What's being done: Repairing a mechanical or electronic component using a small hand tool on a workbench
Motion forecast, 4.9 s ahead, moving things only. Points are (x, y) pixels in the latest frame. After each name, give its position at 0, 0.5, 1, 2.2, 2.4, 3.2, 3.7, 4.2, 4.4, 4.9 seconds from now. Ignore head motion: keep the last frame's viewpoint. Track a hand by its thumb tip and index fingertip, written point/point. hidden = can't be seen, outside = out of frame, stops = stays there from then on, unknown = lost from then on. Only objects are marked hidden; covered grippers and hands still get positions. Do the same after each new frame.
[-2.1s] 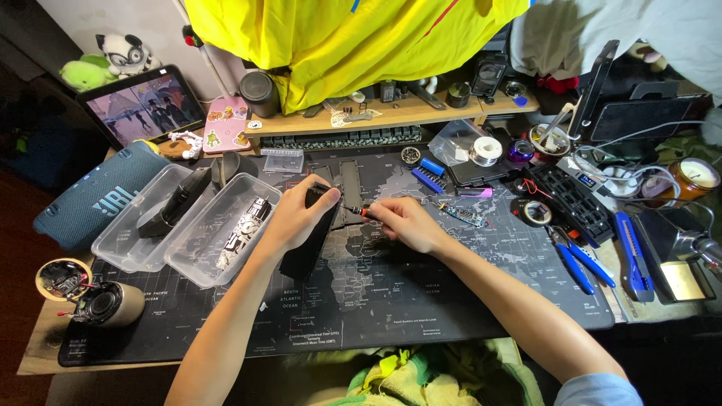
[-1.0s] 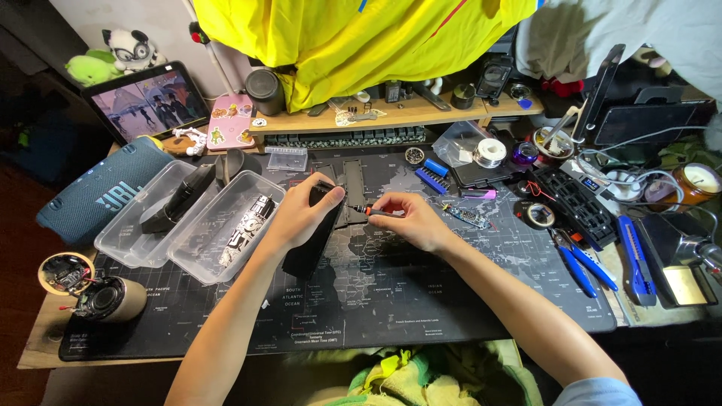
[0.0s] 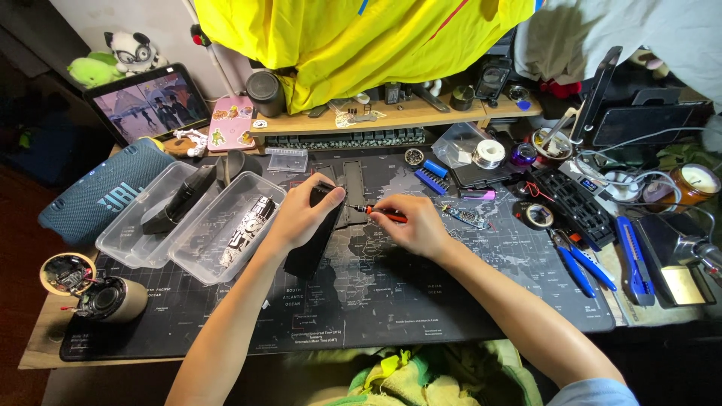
right hand: (373, 213)/(371, 211) (372, 215)/(373, 209) (373, 208)/(371, 224) (371, 212)/(371, 218) (369, 215)/(371, 214) (373, 205)/(373, 223) (369, 214)/(373, 214) (377, 204)/(379, 229) (374, 207)/(378, 222) (372, 215)/(378, 214)

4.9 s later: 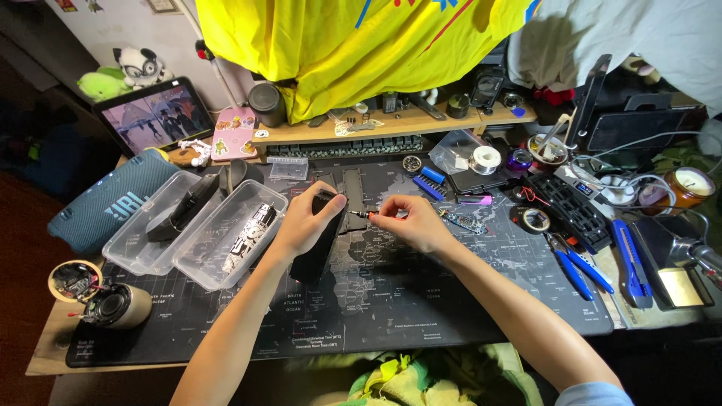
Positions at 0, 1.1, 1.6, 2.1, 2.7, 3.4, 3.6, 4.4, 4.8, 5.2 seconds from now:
black and orange precision screwdriver: (377, 217) (378, 217) (377, 216) (378, 217) (380, 213) (396, 220) stops
black phone body without cable: (317, 239) (317, 239) (319, 239) (318, 239) (321, 240) (310, 247) (310, 247) (305, 239) stops
left hand: (348, 197)/(339, 199) (348, 195)/(339, 199) (348, 196)/(339, 199) (348, 195)/(339, 199) (358, 215)/(340, 183) (332, 208)/(341, 204) (327, 208)/(334, 211) (311, 208)/(318, 217) stops
right hand: (371, 221)/(378, 220) (372, 223)/(382, 217) (375, 212)/(380, 226) (371, 216)/(379, 226) (375, 221)/(379, 218) (402, 206)/(411, 193) (520, 122)/(540, 107) (566, 127)/(621, 89) (556, 127)/(617, 102) (557, 126)/(617, 102)

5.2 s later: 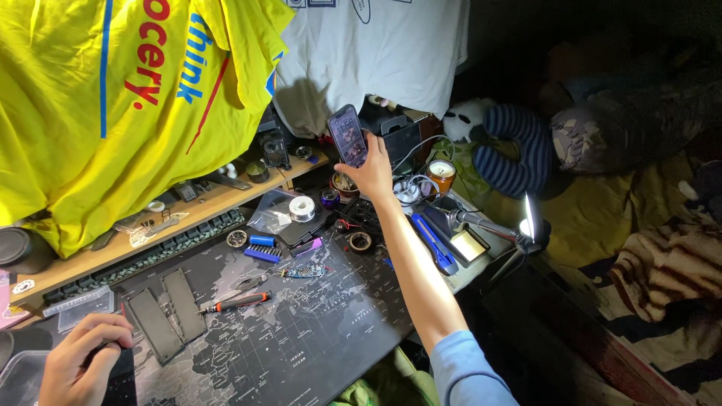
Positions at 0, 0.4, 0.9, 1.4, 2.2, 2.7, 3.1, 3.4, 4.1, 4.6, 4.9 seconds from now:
black phone body without cable: (115, 381) (117, 382) (117, 383) (117, 382) (114, 383) (112, 384) (106, 386) (104, 388) (99, 405) outside (110, 405)
left hand: (111, 347)/(128, 354) (111, 348)/(127, 355) (111, 349)/(127, 356) (111, 349)/(127, 356) (122, 355)/(121, 359) (117, 353)/(118, 357) (109, 358)/(111, 361) (104, 360)/(104, 364) (113, 354)/(103, 357) (124, 354)/(112, 356) (126, 352)/(113, 355)
right hand: (335, 164)/(367, 133) (345, 154)/(361, 134) (363, 144)/(361, 135) (353, 149)/(359, 137) (365, 142)/(366, 137) (366, 146)/(361, 137) (375, 143)/(368, 129) (379, 141)/(372, 126) (335, 219)/(325, 210) (389, 346)/(386, 339) (385, 372)/(390, 365)

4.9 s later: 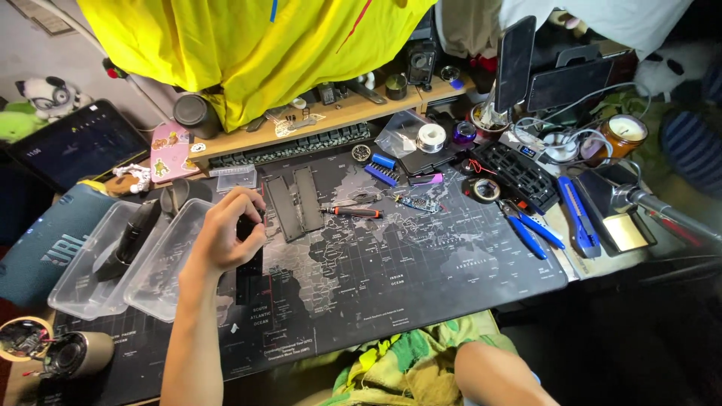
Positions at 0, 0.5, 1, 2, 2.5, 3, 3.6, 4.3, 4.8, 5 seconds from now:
black phone body without cable: (248, 262) (248, 263) (248, 264) (245, 253) stops
smartphone with charging cable: (513, 63) (513, 63) (513, 63) (600, 52) (586, 74) (585, 74) (583, 73) (578, 70) (576, 73) (572, 75)
right hand: (468, 323)/(473, 318) (448, 285)/(464, 290) (571, 89)/(573, 89) (604, 50)/(594, 44) (599, 70)/(571, 65) (584, 72)/(568, 69) (622, 67)/(582, 55) (561, 96)/(579, 63) (593, 80)/(571, 61) (593, 81)/(567, 62)

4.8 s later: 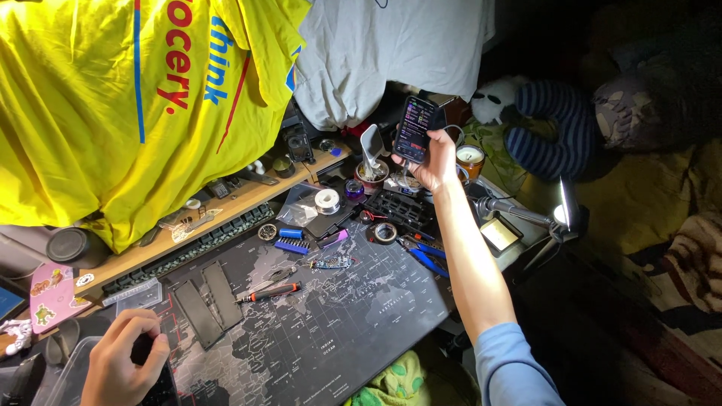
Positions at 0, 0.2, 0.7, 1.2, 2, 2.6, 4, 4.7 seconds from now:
right hand: (426, 132)/(409, 121) (428, 132)/(407, 122) (420, 140)/(407, 120) (433, 128)/(401, 127) (414, 141)/(402, 123) (422, 138)/(399, 123) (416, 133)/(407, 120) (412, 130)/(410, 122)

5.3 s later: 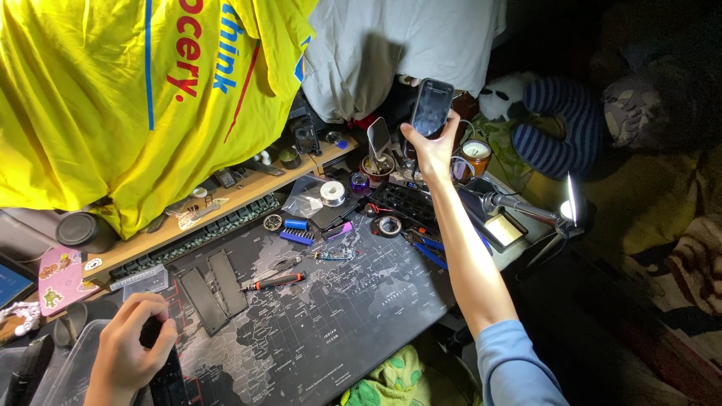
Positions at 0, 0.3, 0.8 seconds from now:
smartphone with charging cable: (431, 111) (427, 111) (392, 114)
right hand: (407, 126)/(437, 113) (408, 127)/(433, 104) (373, 132)/(401, 103)

